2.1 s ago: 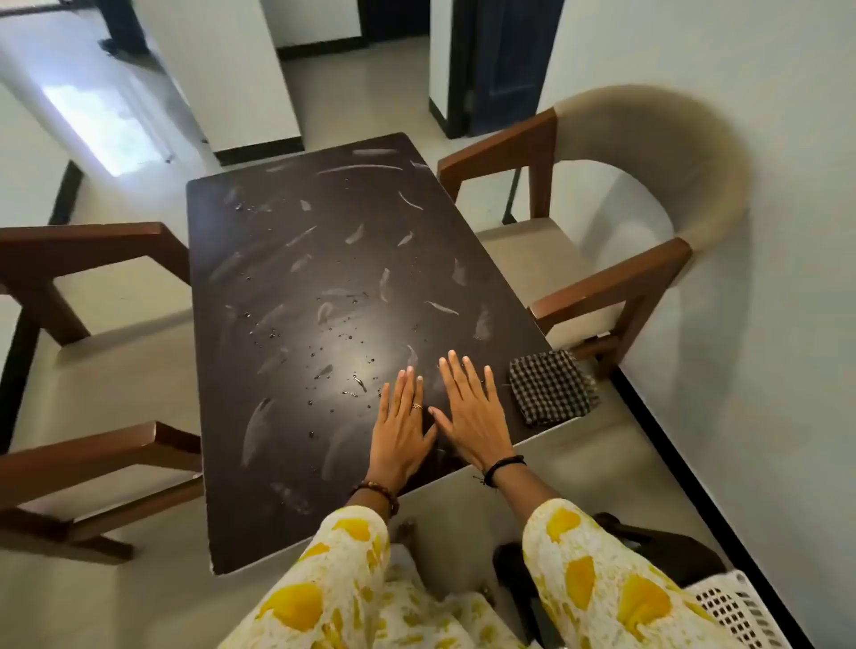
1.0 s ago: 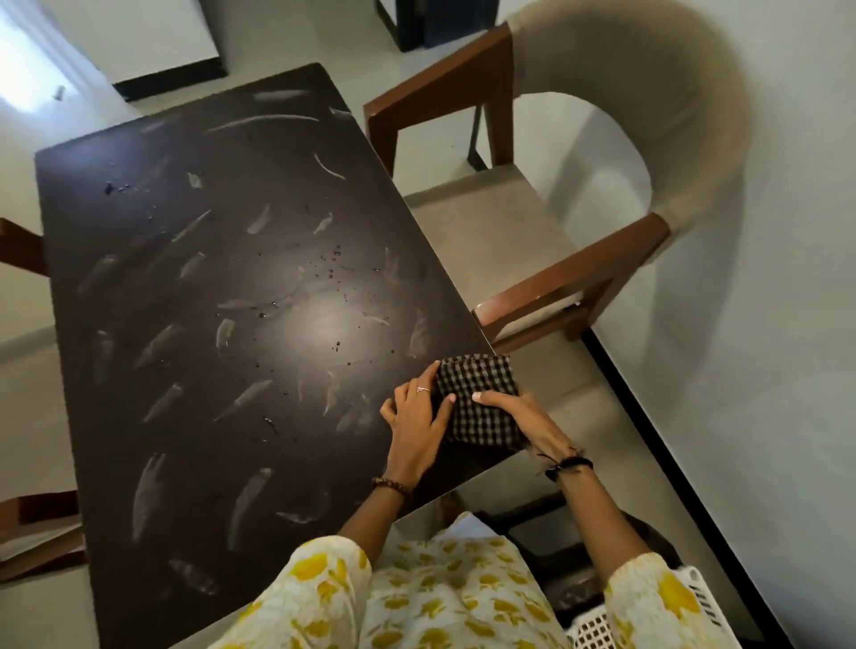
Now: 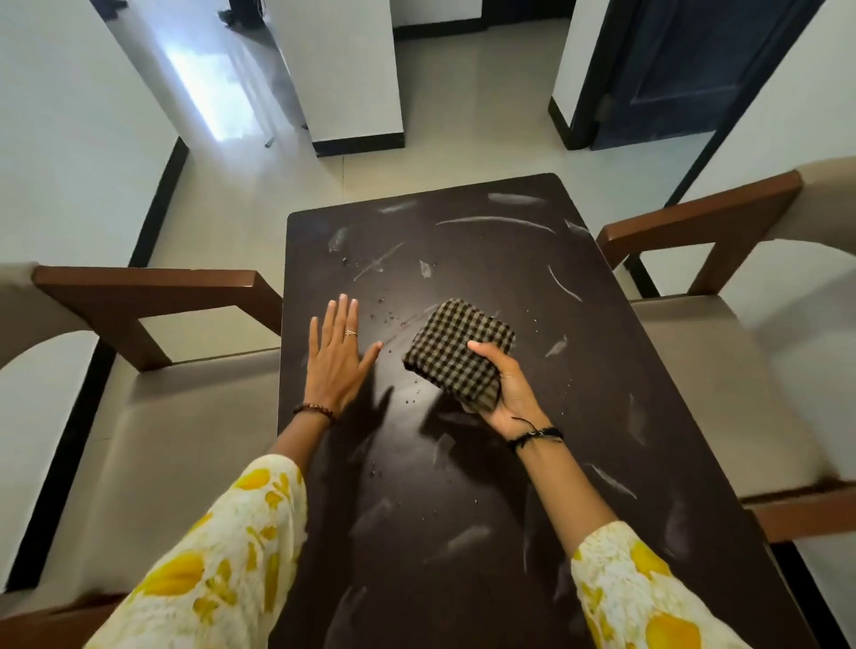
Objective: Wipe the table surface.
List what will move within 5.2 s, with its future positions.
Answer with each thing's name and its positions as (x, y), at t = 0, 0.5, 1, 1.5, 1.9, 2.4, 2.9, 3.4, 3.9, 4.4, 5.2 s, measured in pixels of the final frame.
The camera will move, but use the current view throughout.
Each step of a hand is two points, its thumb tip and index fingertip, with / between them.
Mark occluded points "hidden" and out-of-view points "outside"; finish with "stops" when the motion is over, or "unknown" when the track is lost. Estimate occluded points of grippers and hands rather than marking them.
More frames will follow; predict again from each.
dark checkered rag: (459, 353) (367, 234) (307, 237) (309, 221) (378, 206) (491, 189) (537, 185) (554, 207) (455, 202) (302, 239) (327, 247)
left hand: (377, 339)/(350, 300) (322, 261)/(297, 237) (318, 263)/(301, 250) (322, 264)/(298, 244) (453, 282)/(445, 256) (507, 284)/(480, 248) (507, 287)/(479, 249) (442, 292)/(419, 261) (394, 310)/(370, 282) (380, 318)/(377, 317) (337, 332)/(301, 311)
right hand: (464, 345)/(454, 338) (364, 241)/(361, 233) (283, 242)/(290, 219) (287, 225)/(295, 202) (356, 209)/(364, 190) (473, 190)/(481, 173) (522, 183)/(531, 168) (536, 204)/(552, 190) (436, 199)/(455, 184) (278, 247)/(286, 225) (312, 253)/(310, 231)

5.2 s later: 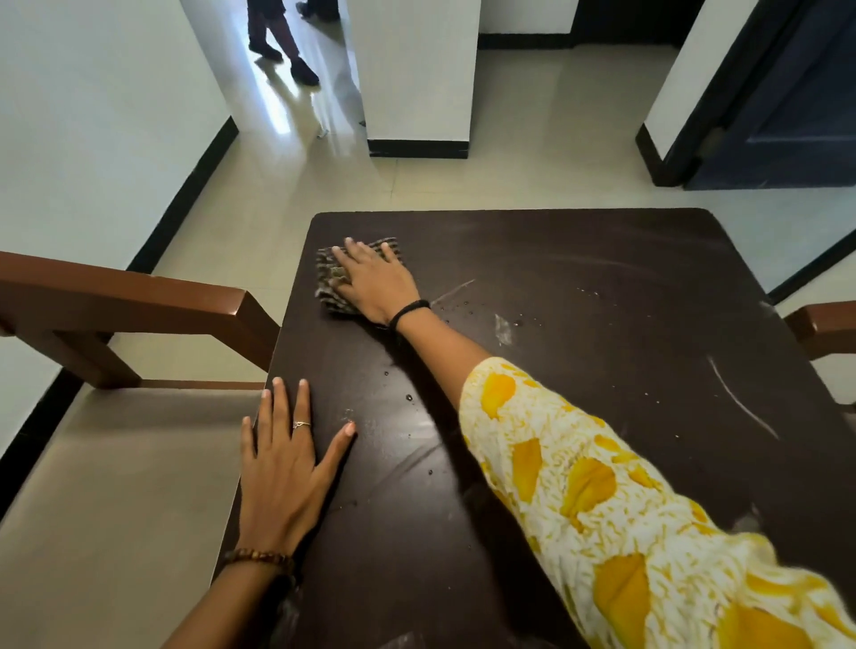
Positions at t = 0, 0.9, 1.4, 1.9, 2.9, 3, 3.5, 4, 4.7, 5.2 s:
dark checkered rag: (357, 276) (753, 317) (606, 272) (354, 292) (511, 332) (570, 331) (762, 358) (769, 412) (399, 369) (298, 440)
left hand: (347, 426)/(297, 374) (353, 428)/(303, 381) (352, 429)/(303, 380) (344, 424)/(283, 372) (374, 444)/(309, 380) (374, 445)/(309, 380) (391, 448)/(319, 384) (378, 443)/(320, 389) (347, 417)/(291, 367) (243, 503)/(205, 457)
right hand: (333, 278)/(338, 243) (728, 310)/(747, 283) (556, 260)/(599, 244) (307, 299)/(332, 260) (482, 338)/(488, 291) (540, 334)/(548, 289) (727, 350)/(746, 314) (720, 401)/(750, 361) (353, 379)/(375, 326) (263, 482)/(252, 420)

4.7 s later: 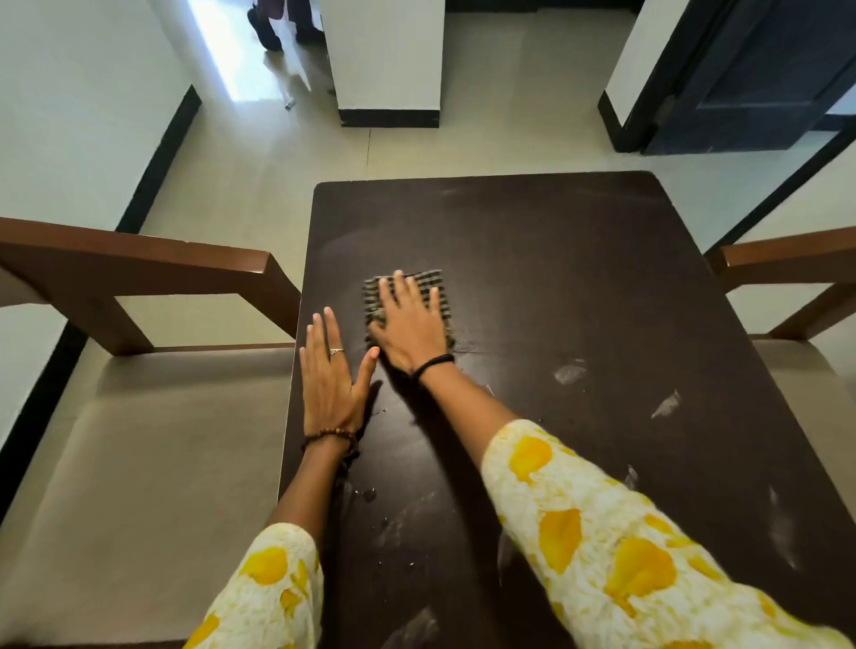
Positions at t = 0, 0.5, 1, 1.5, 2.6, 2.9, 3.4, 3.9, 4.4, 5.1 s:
dark checkered rag: (407, 310) (332, 368) (370, 373) (561, 362) (707, 431) (580, 421) (384, 416) (310, 478) (410, 464) (635, 476)
left hand: (374, 344)/(323, 309) (304, 405)/(266, 378) (430, 501)/(372, 461) (432, 502)/(372, 459) (428, 501)/(373, 459) (411, 524)/(369, 469) (366, 619)/(310, 557) (347, 621)/(271, 567) (380, 648)/(316, 572) outside/(656, 602)
right hand: (371, 319)/(384, 277) (309, 399)/(293, 354) (346, 393)/(332, 350) (544, 374)/(539, 328) (671, 425)/(689, 382) (543, 426)/(556, 374) (350, 436)/(350, 380) (283, 522)/(264, 463) (386, 487)/(374, 430) (615, 492)/(602, 432)

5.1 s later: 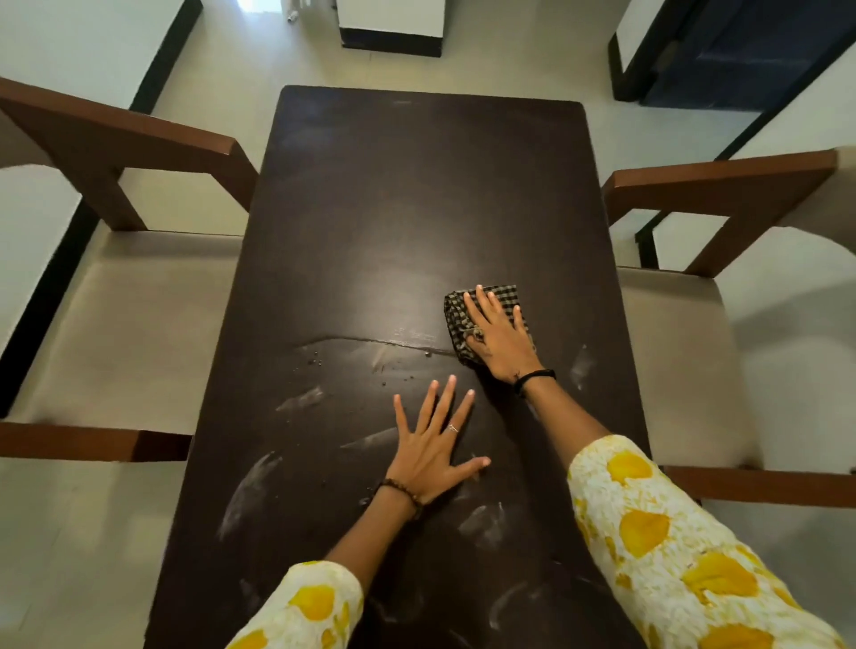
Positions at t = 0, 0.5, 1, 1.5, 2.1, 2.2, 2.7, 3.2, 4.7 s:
dark checkered rag: (486, 322) (578, 336) (617, 378) (564, 388) (416, 354) (381, 351) (246, 355) (275, 376) (627, 430)
left hand: (488, 457)/(469, 389) (527, 463)/(500, 396) (525, 465)/(498, 400) (356, 462)/(323, 410) (291, 461)/(268, 424) (292, 461)/(269, 424) (274, 458)/(230, 416) (272, 458)/(226, 418) (498, 564)/(483, 497)
right hand: (468, 332)/(468, 292) (558, 341)/(564, 301) (591, 379)/(610, 342) (532, 388)/(558, 350) (379, 359)/(405, 316) (346, 358)/(369, 313) (215, 381)/(217, 333) (264, 413)/(233, 377) (597, 443)/(608, 399)

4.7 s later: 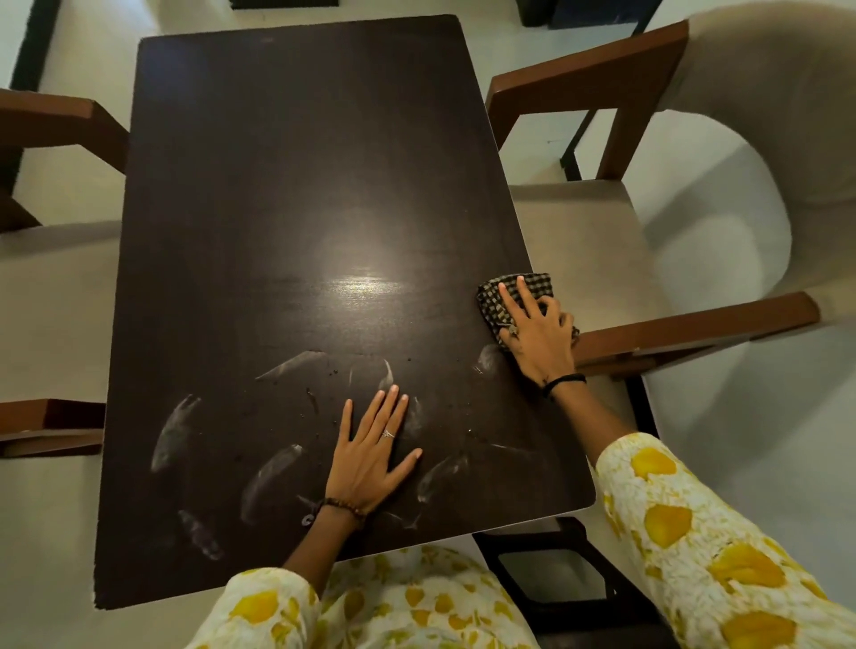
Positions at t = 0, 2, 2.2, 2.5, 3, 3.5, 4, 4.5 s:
dark checkered rag: (524, 312) (144, 417) (209, 395) (346, 368) (498, 363) (524, 398) (332, 403) (154, 453)
right hand: (500, 330)/(505, 288) (135, 451)/(104, 412) (199, 424)/(173, 386) (342, 392)/(319, 349) (472, 381)/(479, 335) (491, 411)/(518, 369) (295, 422)/(313, 368) (138, 484)/(116, 437)

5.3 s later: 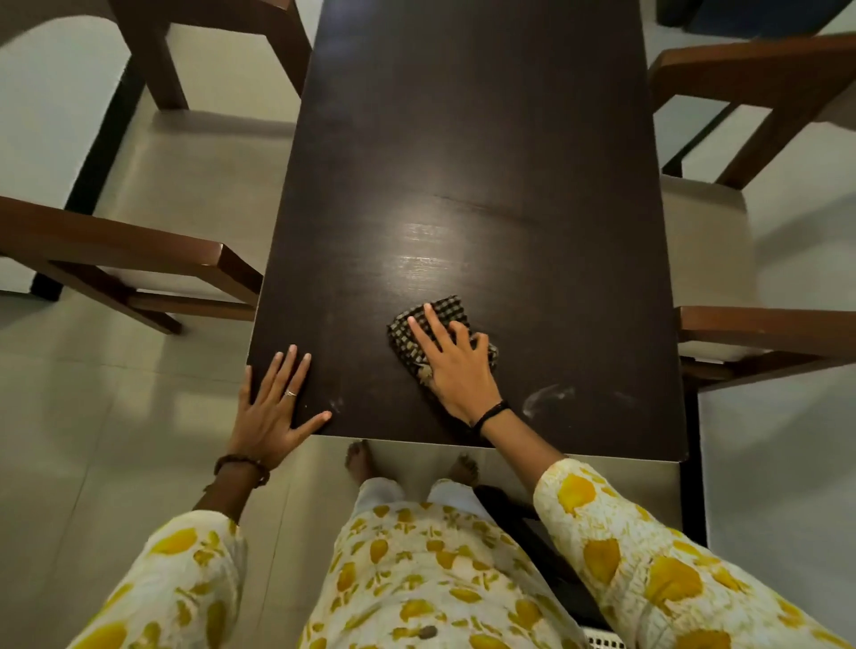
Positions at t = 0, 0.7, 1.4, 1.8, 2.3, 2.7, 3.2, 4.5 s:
dark checkered rag: (440, 340) (641, 384) (662, 423) (568, 411) (452, 399) (374, 390) (319, 377) (552, 429)
left hand: (326, 406)/(301, 360) (425, 437)/(420, 383) (464, 460)/(498, 425) (429, 453)/(465, 407) (364, 437)/(371, 397) (297, 430)/(308, 392) (256, 420)/(242, 363) (484, 498)/(503, 417)
right hand: (425, 363)/(415, 318) (616, 399)/(630, 355) (623, 427)/(657, 392) (529, 413)/(566, 376) (412, 408)/(447, 367) (334, 411)/(364, 363) (289, 415)/(297, 359) (551, 450)/(511, 427)

